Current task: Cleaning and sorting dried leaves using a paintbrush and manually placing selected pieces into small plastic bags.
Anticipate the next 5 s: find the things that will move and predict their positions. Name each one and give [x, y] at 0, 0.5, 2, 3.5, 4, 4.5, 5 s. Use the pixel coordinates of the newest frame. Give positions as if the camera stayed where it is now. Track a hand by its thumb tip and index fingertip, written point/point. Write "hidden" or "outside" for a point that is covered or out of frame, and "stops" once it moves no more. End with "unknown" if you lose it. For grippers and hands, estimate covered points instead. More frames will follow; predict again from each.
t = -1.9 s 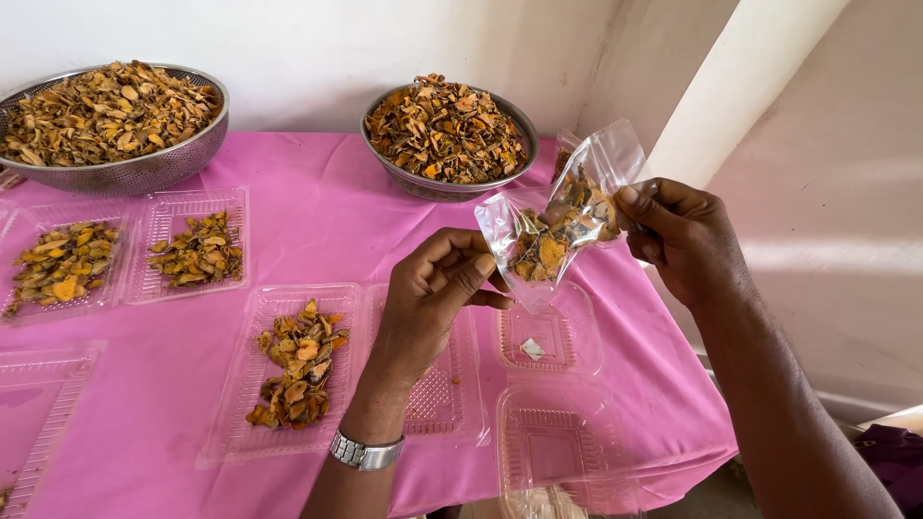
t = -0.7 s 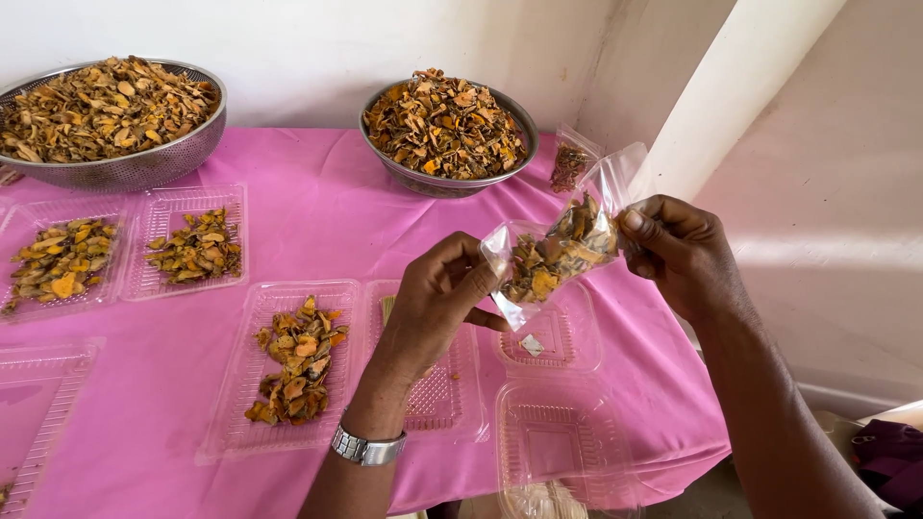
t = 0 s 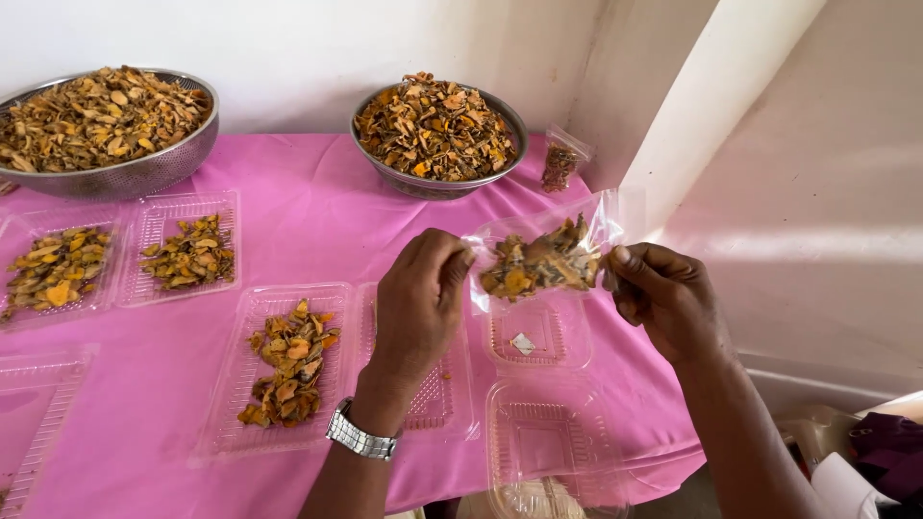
small zip bag of dried pieces: [545, 259] [545, 239] [566, 170] [553, 177] stops
small square clear clamshell container: [545, 378] [545, 378] [545, 378] [545, 378] [545, 378] [545, 378] [567, 378]
left hand: [477, 252]/[468, 261] [457, 238]/[464, 234] [433, 236]/[450, 226] [451, 242]/[464, 244] [419, 254]/[411, 231] [352, 435]/[358, 411] [488, 286]/[501, 294]
right hand: [620, 247]/[612, 266] [625, 236]/[611, 247] [632, 137]/[629, 148] [601, 156]/[617, 157] [595, 383]/[610, 341] [608, 389]/[593, 377] [636, 453]/[634, 419]

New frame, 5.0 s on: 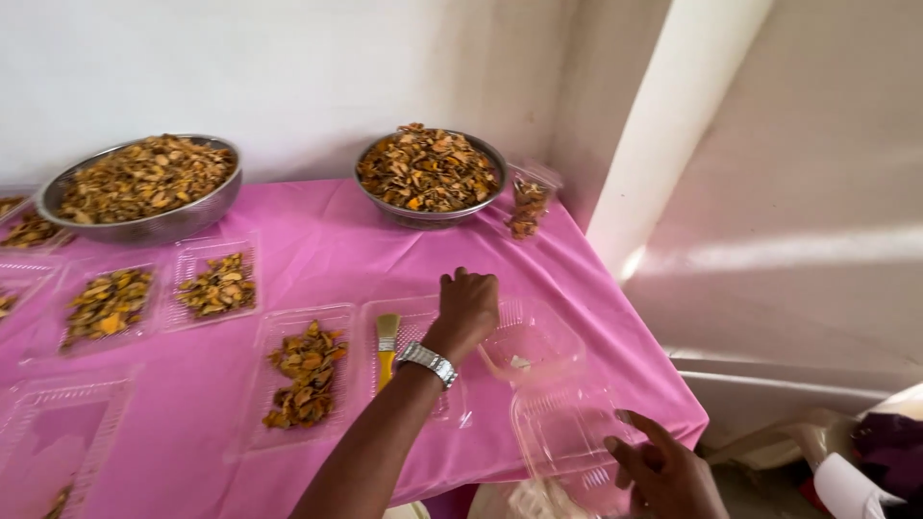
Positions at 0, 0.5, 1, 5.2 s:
small square clear clamshell container: [548, 382] [444, 300] [365, 318] [555, 322]
left hand: [474, 304]/[486, 310] [337, 267]/[340, 239] [291, 383]/[273, 388] [281, 433]/[282, 408]
right hand: [614, 448]/[613, 419] [537, 328]/[529, 311] [467, 348]/[444, 311] outside/[495, 484]

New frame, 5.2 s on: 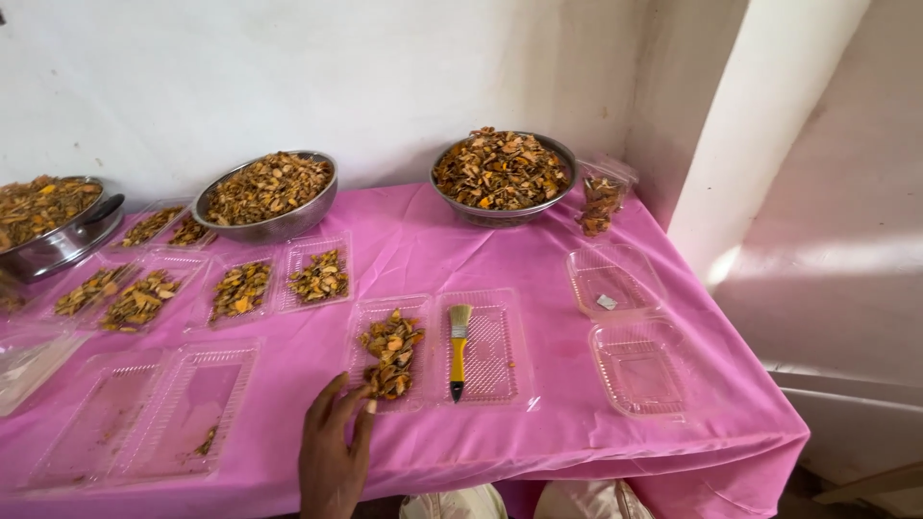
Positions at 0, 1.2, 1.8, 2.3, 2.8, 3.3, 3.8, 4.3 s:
rectangular clear clamshell tray of dried pieces: [433, 350] [433, 350] [434, 366] [440, 352] [453, 361] [458, 359] [430, 359] [407, 371]
yellow-handled paintbrush: [457, 352] [464, 359] [514, 341] [566, 348] [621, 348] [648, 352] [653, 344] [519, 305]
left hand: [369, 408]/[370, 387] [383, 445]/[365, 425] [392, 321]/[423, 300] [375, 349]/[376, 326] [403, 433]/[410, 434] [427, 451]/[433, 431] [474, 440]/[465, 420] [464, 438]/[455, 418]
right hand: [568, 516]/[559, 471] [459, 421]/[459, 384] [525, 366]/[528, 347] [587, 371]/[598, 358] [665, 358]/[668, 363] [705, 356]/[685, 349] [698, 345]/[688, 345] [539, 314]/[530, 301]

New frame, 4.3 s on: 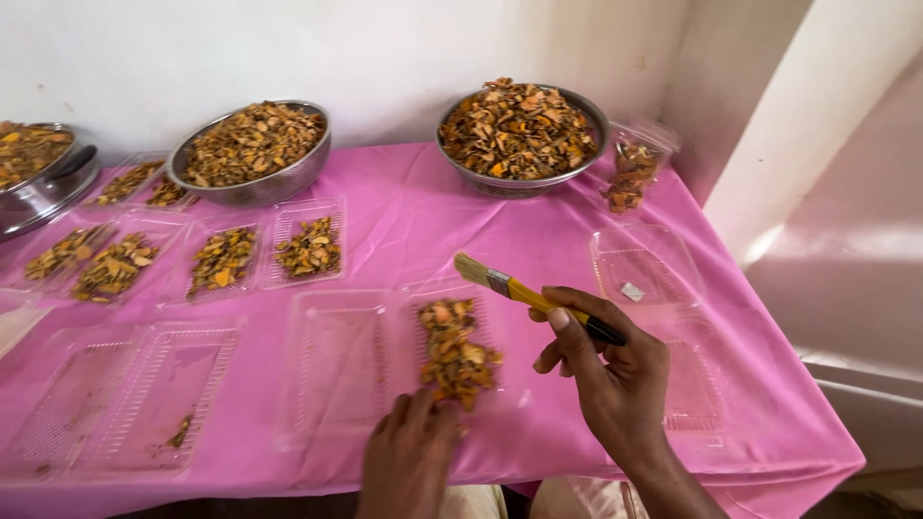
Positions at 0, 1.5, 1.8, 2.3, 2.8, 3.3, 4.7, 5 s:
rectangular clear clamshell tray of dried pieces: [401, 360] [467, 328] stops
yellow-handled paintbrush: [534, 298] [660, 230] [642, 250] [646, 192] [600, 239] [587, 250] [648, 196] [663, 185]
dried orange-brown piece: hidden hidden hidden hidden [513, 295] [510, 275] [557, 272] [629, 304]
left hand: [463, 434]/[454, 412] [482, 354]/[468, 317] [459, 341]/[445, 297] [472, 305]/[481, 281] [487, 301]/[501, 285] [497, 284]/[491, 286] [544, 280]/[539, 284] [554, 277]/[557, 264]
right hand: [559, 315]/[548, 297] [696, 226]/[675, 219] [673, 247]/[653, 238] [667, 173]/[658, 175] [608, 220]/[603, 230] [591, 240]/[588, 243] [663, 175]/[657, 183] [684, 167]/[677, 173]

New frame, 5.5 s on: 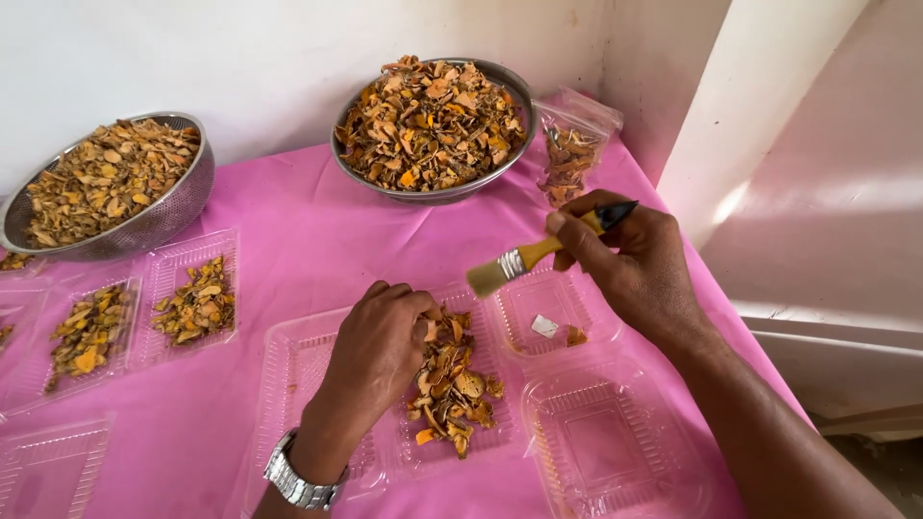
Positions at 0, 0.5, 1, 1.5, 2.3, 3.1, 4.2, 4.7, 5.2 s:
yellow-handled paintbrush: [548, 247] [500, 288] [517, 273] [506, 288] [552, 239] [517, 297] [556, 234] [508, 273] [520, 266]
dried orange-brown piece: [431, 320] [435, 329] [432, 318] [425, 306] [585, 327] stops
narrow dried orange piece: hidden hidden hidden hidden hidden [424, 321] [565, 304] stops
round dried tan slice: hidden hidden hidden hidden [469, 384] [469, 384] [468, 377] [425, 306] [427, 292]
left hand: [421, 326]/[434, 318] [424, 325]/[432, 313] [421, 311]/[437, 305] [415, 302]/[424, 304] [440, 370]/[452, 354] [426, 306]/[429, 308] [464, 386]/[462, 383] [433, 310]/[430, 301] [421, 297]/[423, 296]
right hand: [549, 220]/[546, 227] [503, 275]/[501, 272] [515, 255]/[514, 257] [508, 271]/[510, 273] [560, 211]/[561, 221] [510, 280]/[516, 294] [564, 201]/[562, 217] [519, 260]/[518, 257] [545, 245]/[532, 250]

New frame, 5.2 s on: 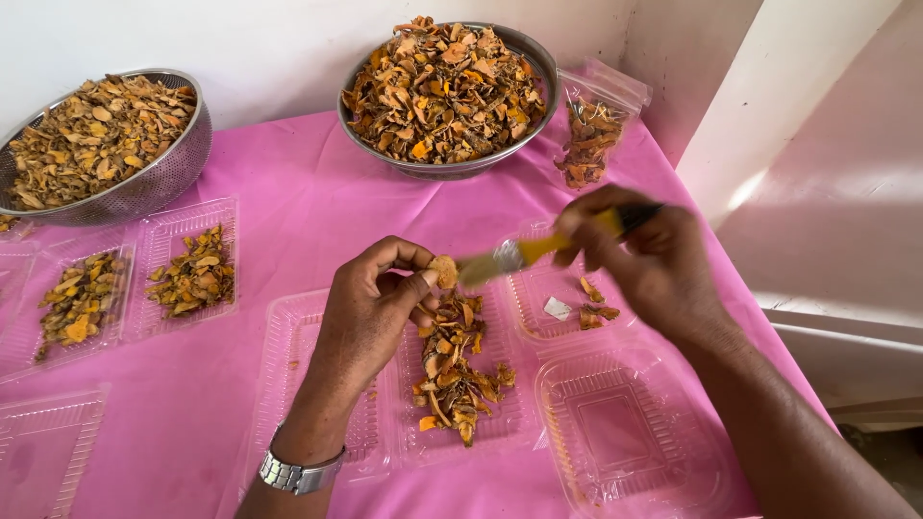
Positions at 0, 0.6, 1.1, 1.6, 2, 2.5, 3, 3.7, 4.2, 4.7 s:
yellow-handled paintbrush: [545, 247] [587, 198] [589, 199] [539, 260] [529, 272] [584, 203] [566, 219] [535, 265] [525, 275] [552, 235]
round dried tan slice: [443, 271] [477, 285] [586, 304] stops
small dried brown piece: hidden hidden hidden [440, 307] [446, 296] [566, 316] stops
left hand: [435, 276]/[437, 275] [466, 295]/[462, 286] [460, 355]/[450, 354] [444, 314]/[446, 312] [443, 294]/[443, 295] [460, 303]/[469, 290] [427, 376]/[423, 358] [428, 286]/[425, 287] [419, 279]/[425, 274] [439, 279]/[441, 276]
right hand: [574, 225]/[559, 230] [616, 168]/[605, 187] [616, 167]/[607, 184] [555, 236]/[546, 240] [543, 251]/[537, 250] [607, 174]/[601, 186] [580, 190]/[574, 202] [548, 246]/[542, 243] [533, 262]/[526, 259] [577, 206]/[564, 217]

